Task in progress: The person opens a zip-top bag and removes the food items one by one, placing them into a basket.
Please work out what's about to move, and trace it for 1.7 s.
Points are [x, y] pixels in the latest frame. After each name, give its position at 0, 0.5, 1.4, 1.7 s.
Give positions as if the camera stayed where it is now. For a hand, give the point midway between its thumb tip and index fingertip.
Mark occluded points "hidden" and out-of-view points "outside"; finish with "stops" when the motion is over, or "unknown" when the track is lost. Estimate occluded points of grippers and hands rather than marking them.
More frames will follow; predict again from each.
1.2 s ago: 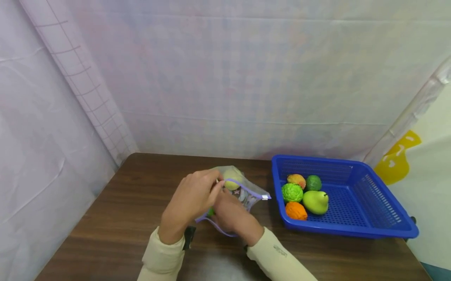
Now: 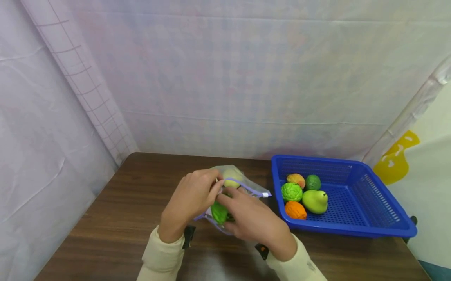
green leafy toy vegetable: [221, 212] [235, 209] [283, 178] [291, 173]
right hand: [216, 210] [229, 210] [277, 180] [286, 175]

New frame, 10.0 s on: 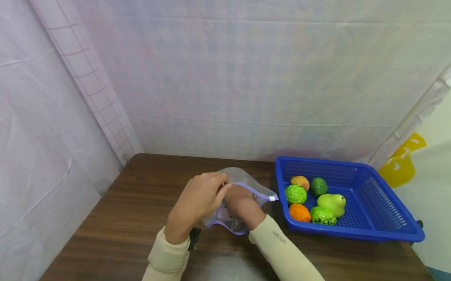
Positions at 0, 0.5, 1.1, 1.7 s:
round pale yellow pear: hidden hidden [234, 212] [247, 205]
right hand: [230, 203] [225, 201] [226, 210] [238, 213]

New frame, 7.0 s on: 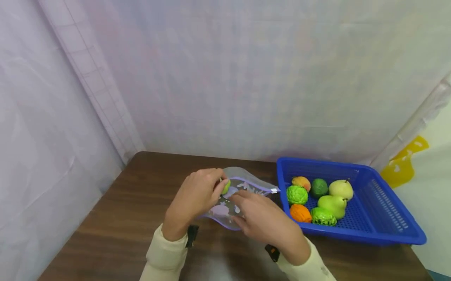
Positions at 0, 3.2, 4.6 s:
light green ridged chayote: [225, 187] hidden [250, 210]

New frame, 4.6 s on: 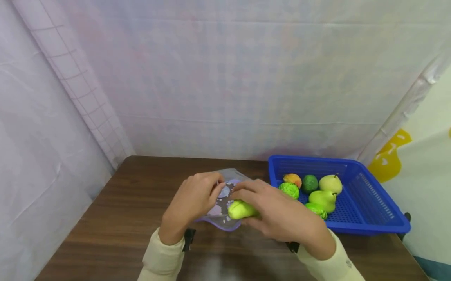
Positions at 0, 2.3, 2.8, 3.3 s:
light green ridged chayote: [243, 209] [352, 181] hidden hidden
right hand: [234, 211] [345, 177] unknown

